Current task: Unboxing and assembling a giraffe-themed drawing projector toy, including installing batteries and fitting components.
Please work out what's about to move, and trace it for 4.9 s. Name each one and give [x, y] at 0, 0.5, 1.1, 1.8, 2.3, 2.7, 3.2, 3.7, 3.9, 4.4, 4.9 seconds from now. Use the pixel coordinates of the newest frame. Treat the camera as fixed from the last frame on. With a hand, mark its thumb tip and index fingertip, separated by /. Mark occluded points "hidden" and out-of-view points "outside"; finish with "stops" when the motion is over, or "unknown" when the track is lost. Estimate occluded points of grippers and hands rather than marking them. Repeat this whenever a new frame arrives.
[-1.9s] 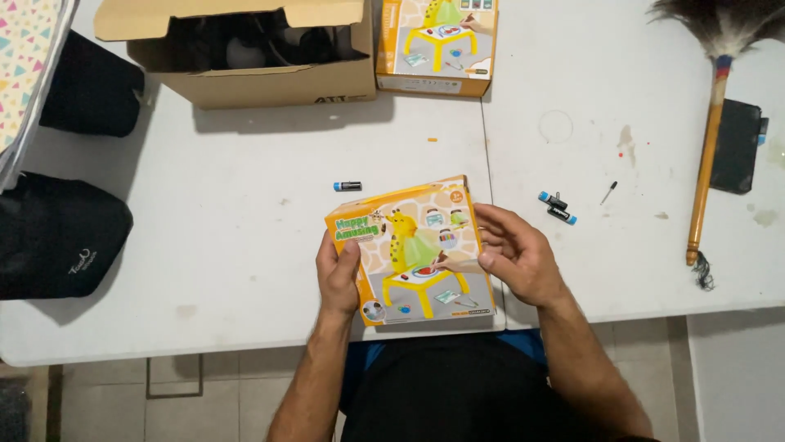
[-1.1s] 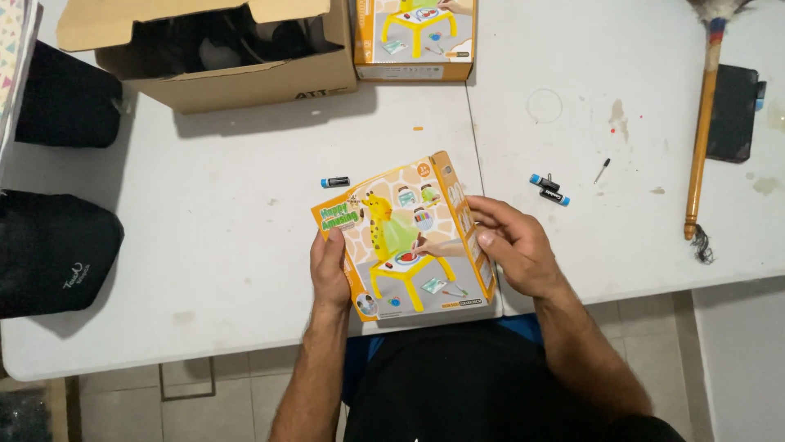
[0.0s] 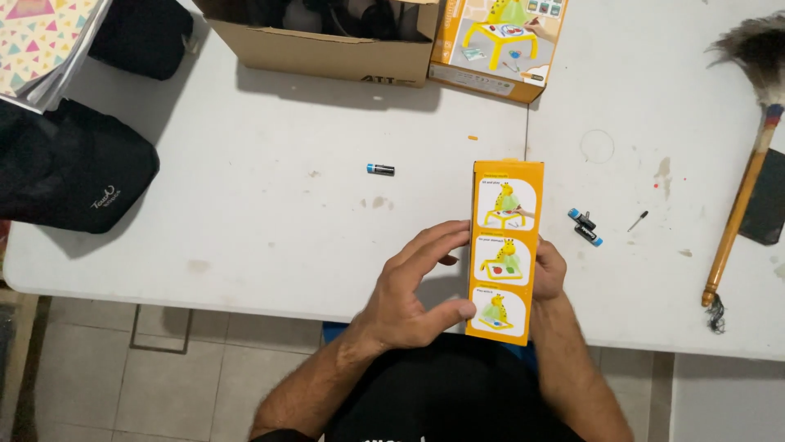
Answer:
orange giraffe toy box: [503, 252] [500, 253] [466, 221] [445, 231] [428, 222] [423, 221] [428, 229] [414, 234] [413, 242] [418, 232] [407, 233]
yellow drawing board: hidden hidden hidden hidden hidden hidden hidden [417, 242] [412, 245] [442, 243] [475, 240]
left hand: [477, 314]/[468, 236] [484, 315]/[466, 240] [386, 263]/[385, 196] [406, 242]/[404, 222] [398, 245]/[380, 201] [412, 251]/[376, 206] [401, 249]/[379, 212] [356, 241]/[367, 210] [360, 242]/[372, 212] [392, 252]/[365, 206] [368, 242]/[341, 189]
right hand: [533, 244]/[500, 230] [509, 247]/[483, 244] [518, 285]/[521, 226] [487, 312]/[514, 227] [509, 273]/[512, 225] [509, 276]/[513, 195] [544, 250]/[525, 227] [506, 262]/[506, 226] [487, 264]/[493, 233] [492, 257]/[476, 242] [452, 254]/[454, 246]

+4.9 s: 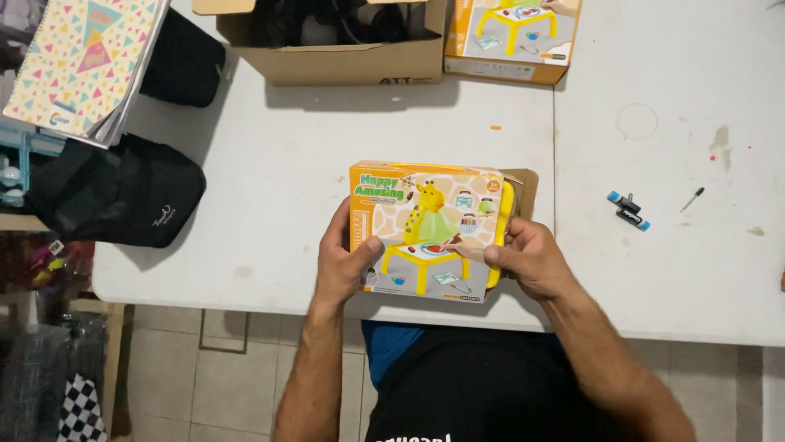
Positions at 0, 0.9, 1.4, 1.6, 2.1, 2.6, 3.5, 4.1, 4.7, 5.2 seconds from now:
orange giraffe toy box: [429, 231] [335, 249] [269, 209] [260, 192] stops
clear plastic bag: hidden [485, 249] [506, 235] [501, 231] [501, 216] [494, 220] [444, 215] [455, 207] [469, 213] [473, 238]
yellow drawing board: [499, 233] [488, 240] [514, 227] [508, 220] [497, 201] [493, 196] [451, 182] [455, 190] [469, 200] [469, 222]
yellow spotted giraffe projector: hidden hidden hidden hidden hidden [510, 232] [472, 223] [463, 223] [481, 222] [483, 242]
pair of yellow table legs: hidden hidden hidden hidden hidden hidden hidden [505, 247] [526, 251] [535, 265]
yellow table leg: hidden hidden hidden hidden hidden hidden [474, 243] [460, 245] [478, 250] [489, 272]
marker pack and blue booklet: hidden hidden hidden hidden hidden hidden hidden [446, 202] [465, 203] [469, 225]
red slide disc: hidden hidden hidden hidden hidden hidden [419, 247] [403, 240] [421, 261] [437, 279]
left hand: [389, 242]/[364, 192] [301, 258]/[282, 220] [218, 231]/[216, 216] [228, 226]/[193, 207] [446, 252]/[442, 218] [412, 213]/[412, 195] [330, 224]/[334, 217] [365, 233]/[363, 220] [411, 260]/[390, 282] [408, 258]/[416, 246]
right hand: [475, 248]/[479, 240] [528, 237]/[519, 218] [570, 221]/[561, 213] [557, 255]/[568, 203] [563, 230]/[579, 203] [592, 228]/[603, 166] [546, 211]/[549, 202] [541, 228]/[552, 228] [573, 215]/[576, 210] [550, 216]/[549, 211]

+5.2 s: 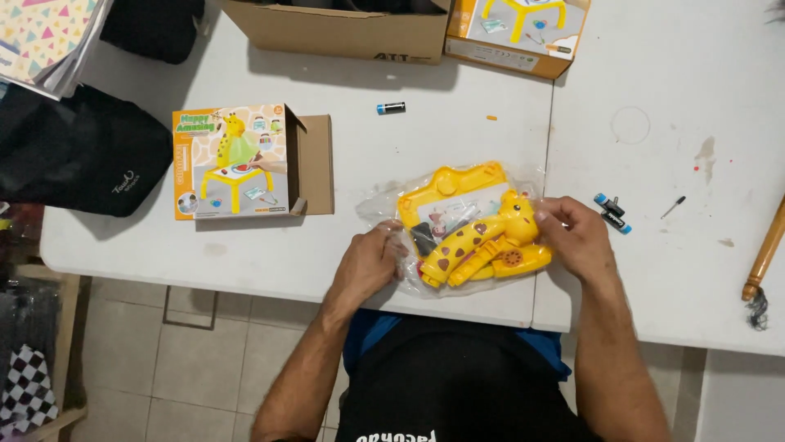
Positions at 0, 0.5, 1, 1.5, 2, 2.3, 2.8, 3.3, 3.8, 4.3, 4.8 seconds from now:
clear plastic bag: [457, 227] [465, 224] [552, 207] [519, 172] [486, 138] [467, 117] [250, 114] stops
yellow drawing board: [456, 211] [443, 208] [406, 208] [426, 200] stops
yellow spotted giraffe projector: [476, 236] [466, 239] [450, 204] [450, 204] [450, 204] [450, 204] [452, 200] [562, 254] [560, 260] stops
pair of yellow table legs: [521, 260] [517, 256] [524, 224] stops
yellow table leg: [473, 264] [465, 266] [454, 231] stops
marker pack and blue booklet: [456, 215] [437, 220] [397, 209] [422, 203] [426, 205] [428, 206] stops
red slide disc: [423, 269] [402, 267] [369, 230] [369, 230] [369, 230] [369, 230] [369, 230] [369, 230] [369, 230] [372, 229] [407, 239]
left hand: [393, 244]/[401, 232] [426, 224]/[419, 227] [370, 201]/[367, 191] [378, 209]/[366, 189] [449, 231]/[438, 164] [369, 156]/[357, 153] [207, 190]/[143, 190] [378, 225]/[367, 205] [365, 220]/[356, 202] [372, 229]/[372, 216] [401, 226]/[392, 183]
right hand: [539, 212]/[538, 207] [563, 204]/[561, 219] [649, 194]/[647, 212] unknown

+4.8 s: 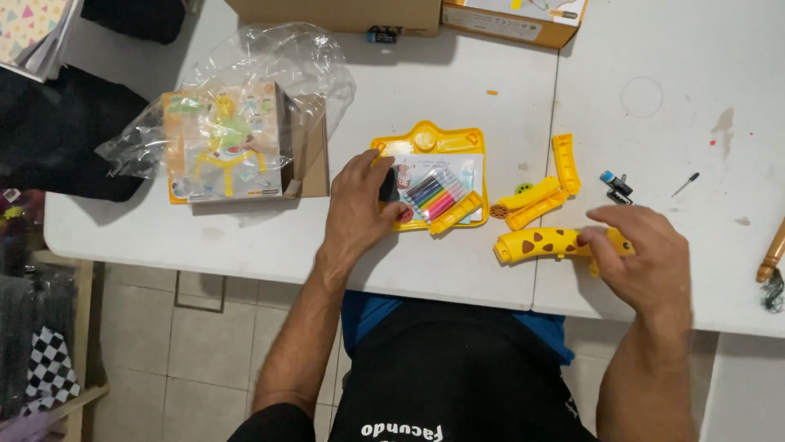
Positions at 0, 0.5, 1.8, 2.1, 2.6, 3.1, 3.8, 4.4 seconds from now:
pair of yellow table legs: [532, 203] [533, 193] [583, 127] [609, 135] stops
yellow table leg: [454, 214] [454, 214] hidden hidden [431, 174] [404, 134] [411, 187] hidden
marker pack and blue booklet: [433, 193] [433, 193] [447, 185] [448, 188] [445, 187] [437, 152] [456, 181] [456, 181]
feather duster with wooden handle: [773, 252] [773, 252] [773, 252] [773, 252] [773, 252] [773, 252] outside outside
left hand: [399, 209]/[389, 164] [431, 210]/[426, 178] [443, 208]/[437, 146] [435, 217]/[443, 151] [431, 212]/[440, 136] [426, 160]/[400, 78] [416, 155]/[395, 98] [542, 63]/outside
right hand: [588, 229]/[592, 214] [556, 200]/[545, 187] [561, 172]/[580, 121] [506, 206]/[507, 164] [507, 234]/[514, 200] [593, 231]/[611, 202] outside [698, 165]/[730, 142]

